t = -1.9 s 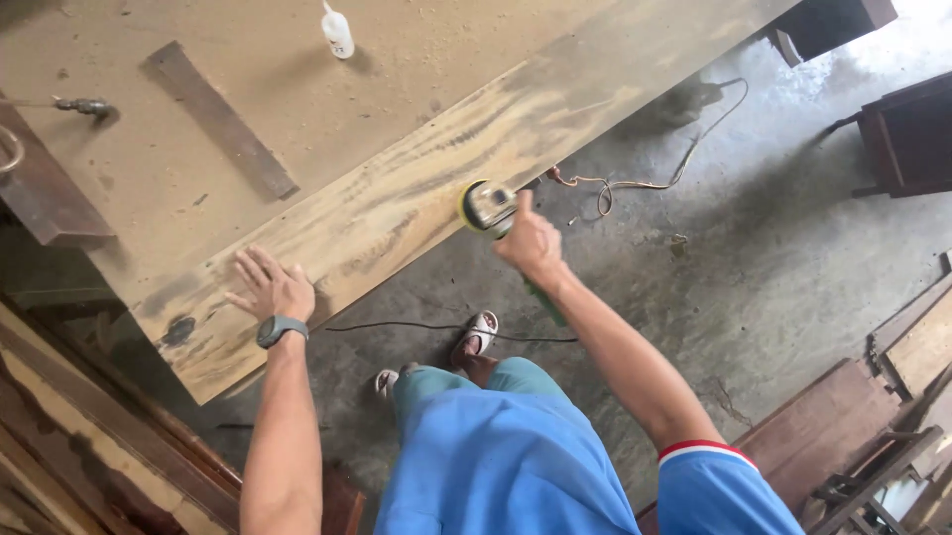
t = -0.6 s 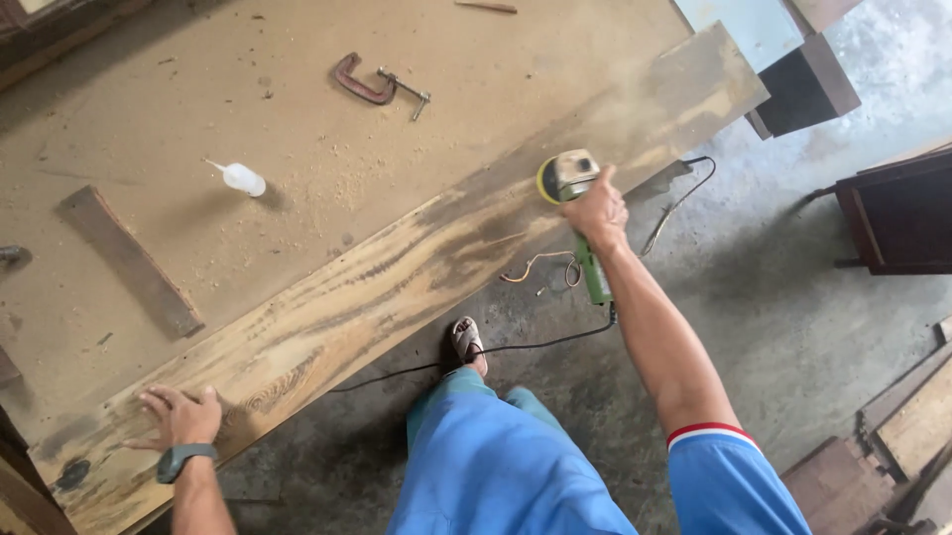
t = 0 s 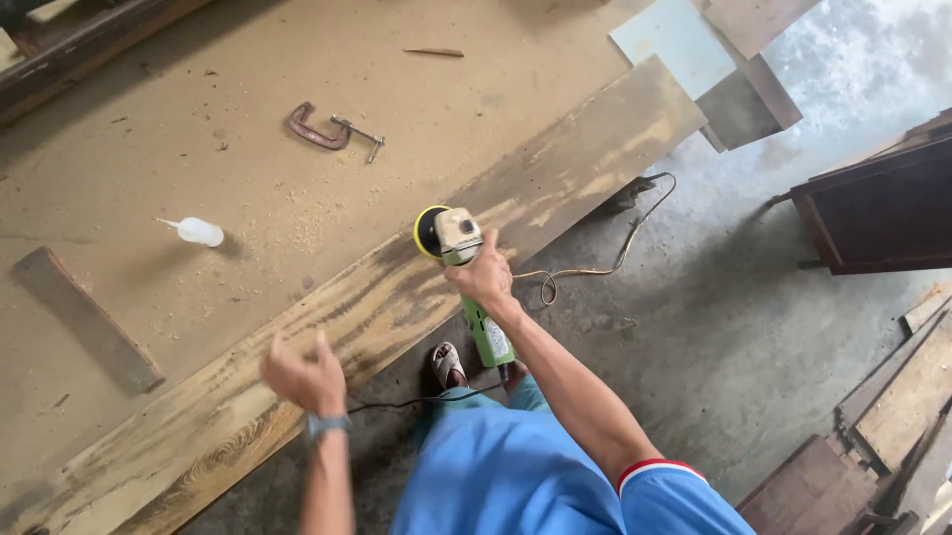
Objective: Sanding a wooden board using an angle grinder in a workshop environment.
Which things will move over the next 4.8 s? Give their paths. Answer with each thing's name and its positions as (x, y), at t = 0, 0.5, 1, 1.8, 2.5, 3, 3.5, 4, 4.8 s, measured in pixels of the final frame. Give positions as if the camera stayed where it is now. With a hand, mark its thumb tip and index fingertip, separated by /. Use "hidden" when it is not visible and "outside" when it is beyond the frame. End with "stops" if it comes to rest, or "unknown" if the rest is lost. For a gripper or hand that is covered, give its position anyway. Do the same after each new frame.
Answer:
green angle grinder: (473, 285) (513, 254) (525, 248) (304, 385) (450, 294) (505, 255) (497, 250) (625, 191) (527, 240)
long wooden board: (372, 312) (404, 298) (398, 288) (248, 394) (268, 382) stops
left hand: (322, 331)/(277, 333) (329, 386)/(335, 406) (286, 392)/(305, 399) (190, 445)/(155, 432) (196, 440)/(150, 432) (312, 353)/(256, 337) (341, 335)/(264, 322) stops
right hand: (449, 271)/(483, 238) (502, 231)/(535, 220) (508, 230)/(533, 214) (272, 403)/(287, 332) (427, 286)/(458, 236) (482, 244)/(530, 207) (478, 243)/(500, 201) (596, 175)/(650, 149) (498, 230)/(526, 189)

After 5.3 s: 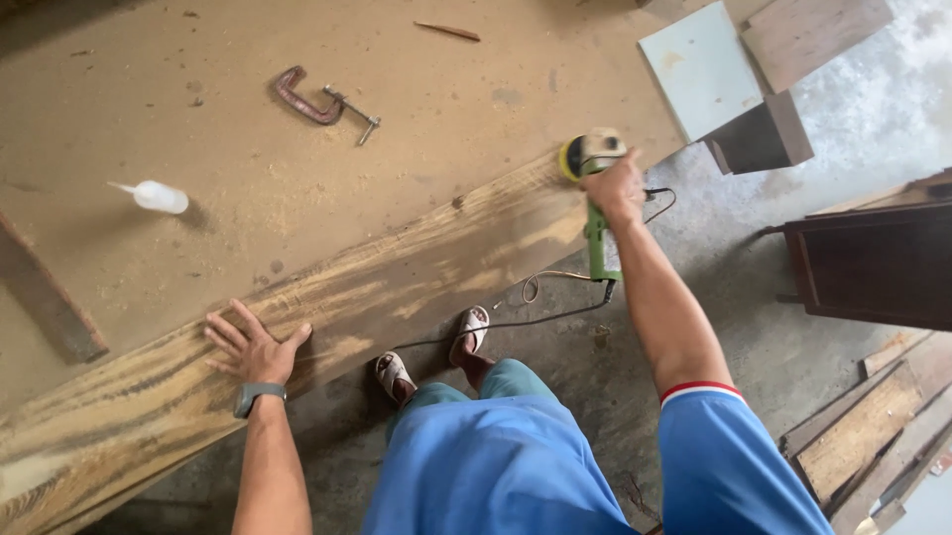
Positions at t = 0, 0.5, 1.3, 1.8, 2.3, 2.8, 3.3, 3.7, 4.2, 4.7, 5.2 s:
green angle grinder: (601, 205) (533, 264) (393, 326) (582, 272) (597, 271) (416, 357) (272, 420) (404, 353) (575, 308) (612, 291) (481, 366)
left hand: (310, 321)/(231, 299) (289, 317)/(241, 295) (198, 381)/(136, 369) (183, 382)/(121, 377) (188, 377)/(129, 374) (178, 382)/(137, 365) (134, 385)/(139, 368) (197, 404)/(128, 385) (213, 401)/(119, 391) stops
right hand: (580, 188)/(635, 153) (507, 249)/(558, 216) (382, 327)/(398, 277) (551, 251)/(605, 230) (575, 248)/(634, 227) (388, 352)/(432, 298) (252, 436)/(267, 373) (390, 360)/(412, 307) (559, 291)/(597, 266) (595, 270)/(651, 254) (455, 354)/(498, 327)

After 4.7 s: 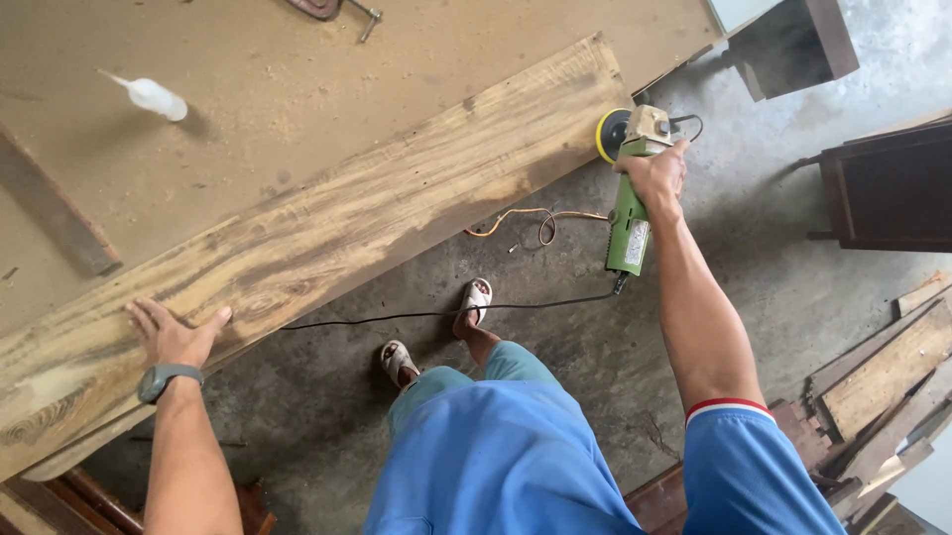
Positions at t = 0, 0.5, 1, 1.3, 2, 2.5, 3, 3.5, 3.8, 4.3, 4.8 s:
green angle grinder: (635, 190) (497, 271) (341, 360) (358, 342) (443, 317) (377, 327) (364, 342) (393, 342) (385, 349) (370, 353) (424, 299)
left hand: (228, 309)/(137, 298) (226, 306)/(140, 299) (193, 308)/(156, 283) (193, 310)/(164, 283) (187, 321)/(156, 290) (184, 325)/(156, 289) (184, 327)/(153, 287) (203, 320)/(151, 289) (267, 322)/(190, 285) (252, 321)/(203, 285) (231, 323)/(184, 294)
right hand: (616, 167)/(678, 146) (470, 259)/(514, 229) (321, 368)/(344, 311) (346, 350)/(354, 306) (423, 316)/(451, 277) (363, 332)/(375, 293) (349, 350)/(363, 305) (367, 342)/(386, 303) (364, 345)/(386, 307) (347, 357)/(368, 311) (413, 305)/(437, 261)

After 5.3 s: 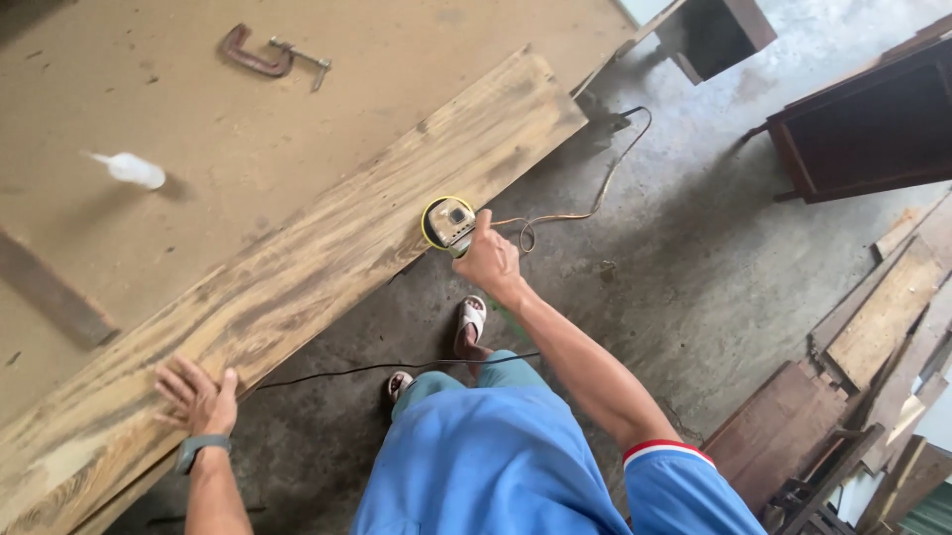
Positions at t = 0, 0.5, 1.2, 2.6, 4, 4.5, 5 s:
green angle grinder: (473, 256) (573, 196) (562, 184) (111, 433) outside outside outside
long wooden board: (260, 300) (260, 300) (260, 300) (260, 300) (240, 317) (166, 288) (165, 277)
left hand: (229, 366)/(173, 357) (234, 371)/(177, 357) (232, 365)/(177, 353) (126, 492)/(130, 455) outside outside outside
right hand: (465, 257)/(483, 228) (561, 187)/(588, 156) (536, 172)/(585, 136) (98, 402)/(108, 392) (312, 309)/(324, 304) (180, 224)/(205, 232) (141, 194)/(211, 179)

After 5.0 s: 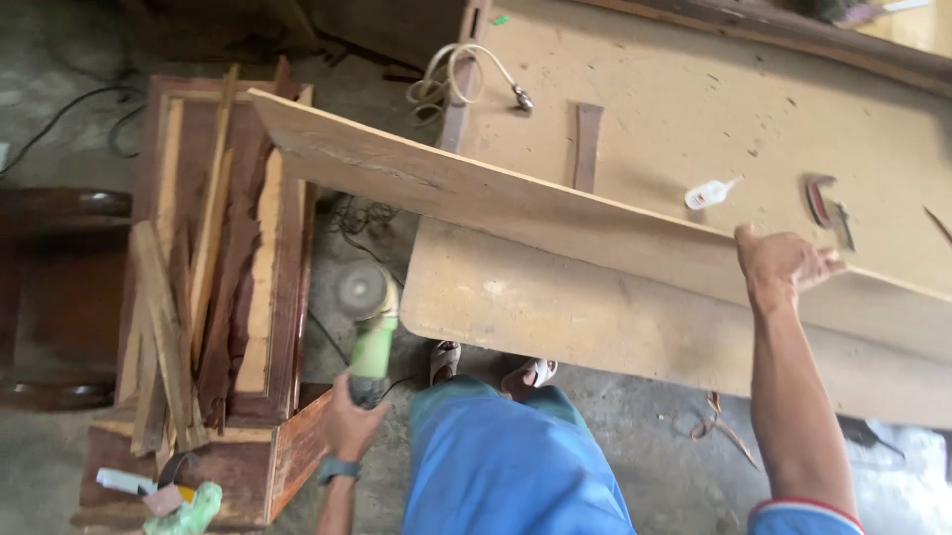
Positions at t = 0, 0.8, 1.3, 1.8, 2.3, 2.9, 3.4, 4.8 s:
green angle grinder: (372, 339) (436, 336) (390, 397) (450, 331) (440, 342) (472, 420) (465, 391) (500, 357)
long wooden board: (640, 253) (668, 278) (662, 319) (664, 330) stops
left hand: (388, 401)/(355, 370) (462, 391)/(426, 369) (440, 452)/(388, 442) (478, 404)/(432, 368) (420, 427)/(413, 374) (393, 467)/(394, 448) (373, 422)/(376, 426) (357, 315)/(361, 322)
right hand: (746, 228)/(778, 257) (734, 243)/(755, 271) (751, 299)/(767, 299) (561, 351)/(550, 330) (475, 332)/(442, 317) (511, 400)/(496, 378) (488, 364)/(493, 362) (488, 340)/(546, 326)

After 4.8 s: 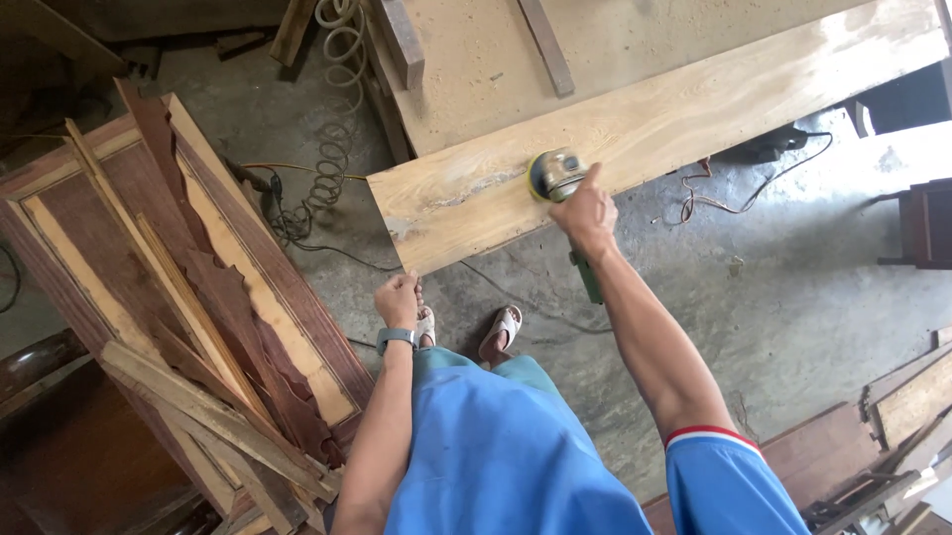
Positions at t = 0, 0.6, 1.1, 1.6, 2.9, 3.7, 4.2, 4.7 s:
green angle grinder: (573, 220) (481, 250) (539, 215) (559, 230) (573, 217) (580, 209) (512, 235) (489, 236)
left hand: (413, 276)/(420, 281) (400, 278)/(417, 278) (407, 276)/(411, 275) (406, 274)/(408, 273) (341, 386)/(357, 380) (340, 420)/(359, 420) (339, 431)/(360, 430) (341, 419)/(364, 422)
right hand: (555, 211)/(596, 166) (458, 251)/(494, 196) (525, 219)/(547, 169) (531, 215)/(582, 169) (549, 205)/(594, 158) (553, 195)/(599, 160) (480, 222)/(531, 181) (471, 238)/(478, 185)

